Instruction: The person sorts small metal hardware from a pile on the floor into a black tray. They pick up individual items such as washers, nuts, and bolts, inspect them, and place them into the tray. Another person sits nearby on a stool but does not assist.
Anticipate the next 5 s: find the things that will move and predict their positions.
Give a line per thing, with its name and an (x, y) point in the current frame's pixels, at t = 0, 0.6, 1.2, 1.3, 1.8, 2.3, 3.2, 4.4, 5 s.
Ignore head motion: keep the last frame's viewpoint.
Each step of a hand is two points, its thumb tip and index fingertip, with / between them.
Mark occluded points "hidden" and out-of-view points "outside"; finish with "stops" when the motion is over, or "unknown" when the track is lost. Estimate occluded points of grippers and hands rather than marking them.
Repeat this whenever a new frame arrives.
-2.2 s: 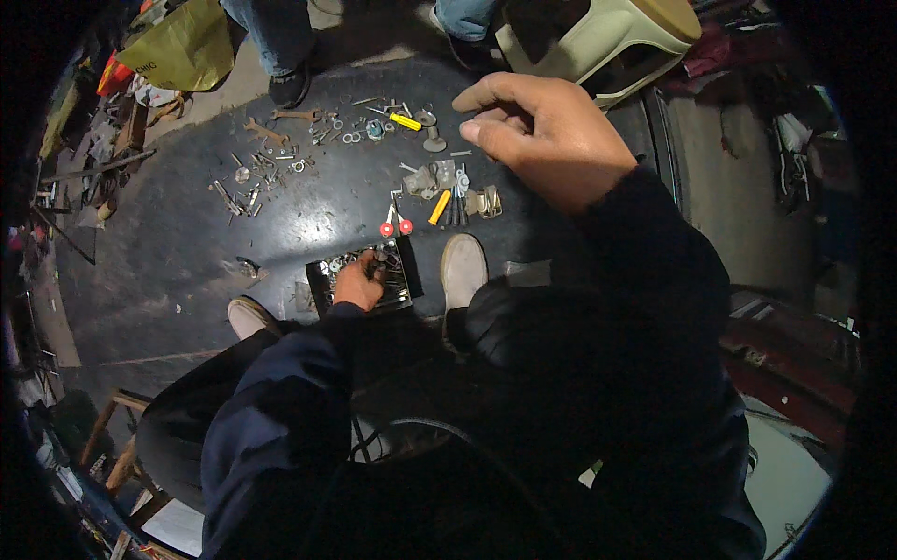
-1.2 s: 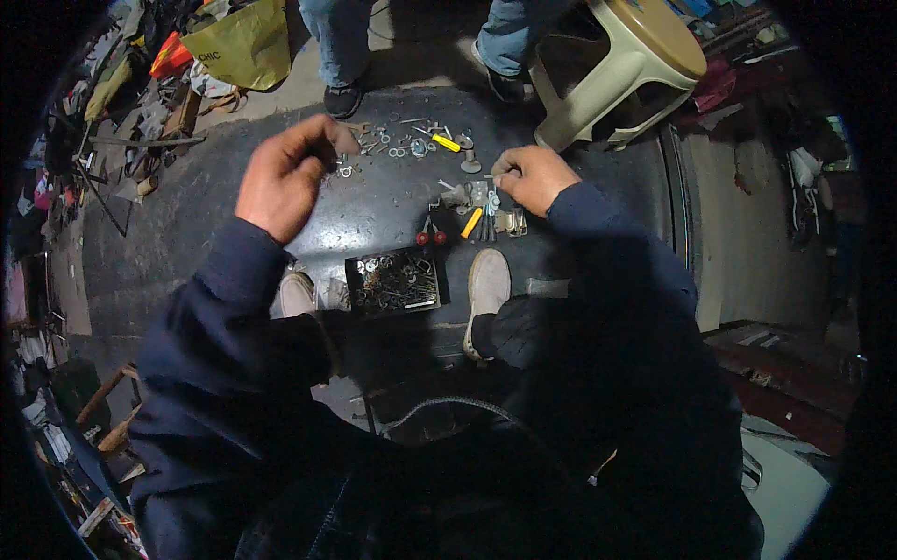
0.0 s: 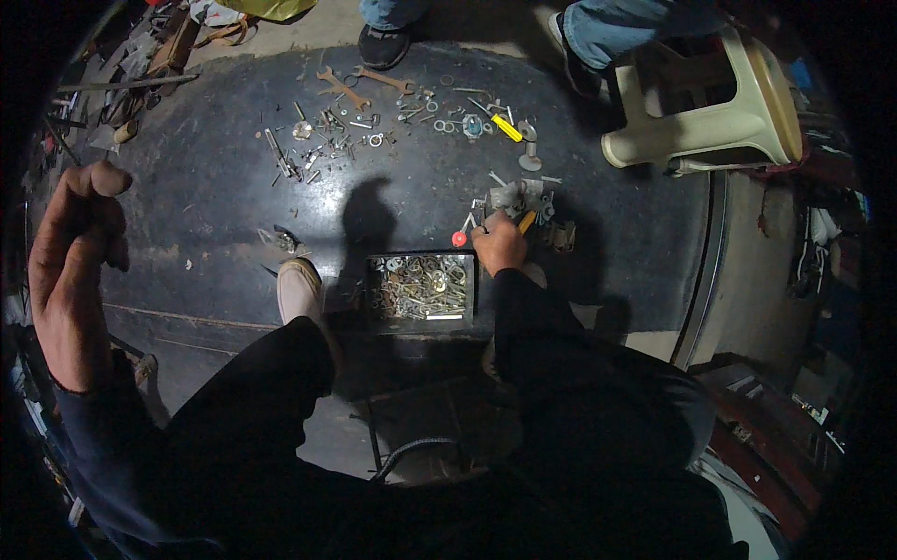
small metal bolt: hidden hidden hidden hidden hidden hidden (498, 329) (527, 282) (511, 288)
small metal nut: hidden hidden hidden hidden hidden hidden (472, 335) (509, 287) (493, 289)
left hand: (91, 219)/(104, 165) (94, 224)/(107, 170) (98, 230)/(114, 173) (97, 229)/(112, 172) (101, 234)/(121, 180) (108, 240)/(124, 163) (484, 369)/(477, 334) (503, 302)/(495, 300) (511, 322)/(503, 315)
right hand: (478, 228)/(489, 224) (466, 228)/(477, 227) (481, 209)/(487, 201) (480, 209)/(487, 201) (480, 214)/(489, 204) (480, 209)/(487, 204) (527, 346)/(526, 305) (561, 292)/(543, 261) (527, 306)/(515, 270)

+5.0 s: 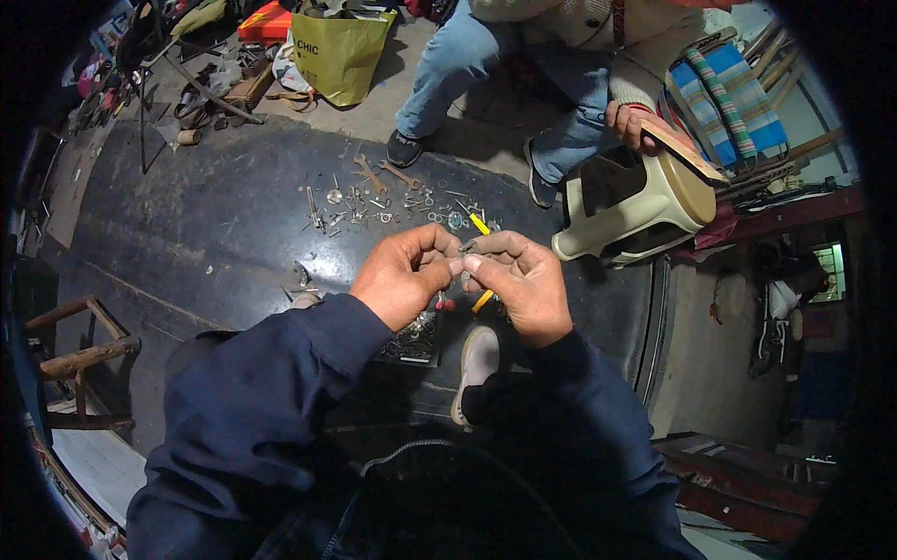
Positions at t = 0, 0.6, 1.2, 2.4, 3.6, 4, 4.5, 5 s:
left hand: (466, 263)/(462, 263) (459, 253)/(456, 256) (460, 263)/(461, 260) (460, 265)/(459, 257) (442, 268)/(428, 257) (442, 271)/(432, 254) stops
right hand: (473, 258)/(469, 251) (474, 256)/(465, 249) (486, 247)/(471, 247) (483, 251)/(468, 250) (459, 265)/(455, 256) (458, 268)/(453, 264) (469, 265)/(461, 255) (466, 267)/(460, 258)

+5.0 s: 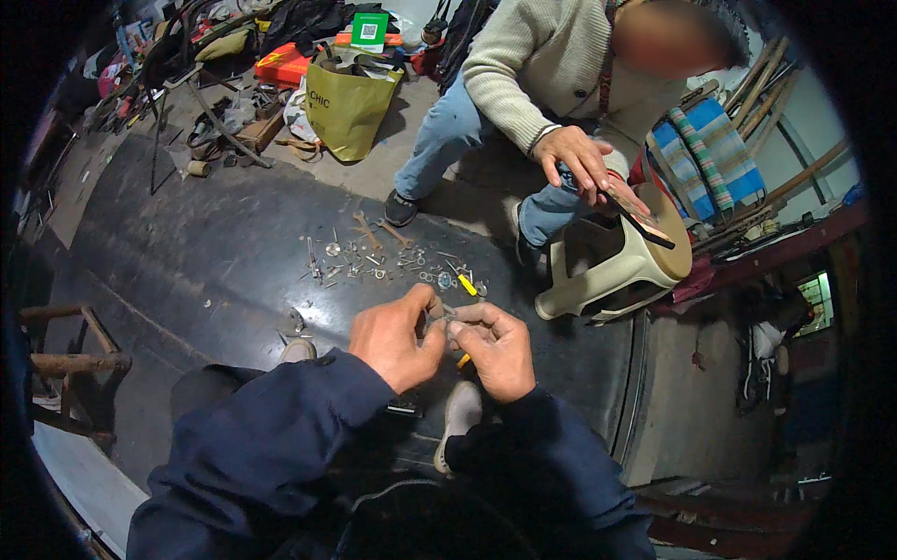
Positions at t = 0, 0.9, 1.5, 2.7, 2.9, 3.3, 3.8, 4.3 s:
left hand: (439, 326)/(429, 313) (437, 321)/(428, 310) (436, 324)/(426, 322) (447, 331)/(438, 331) (444, 331)/(437, 331) (440, 328)/(433, 321) stops

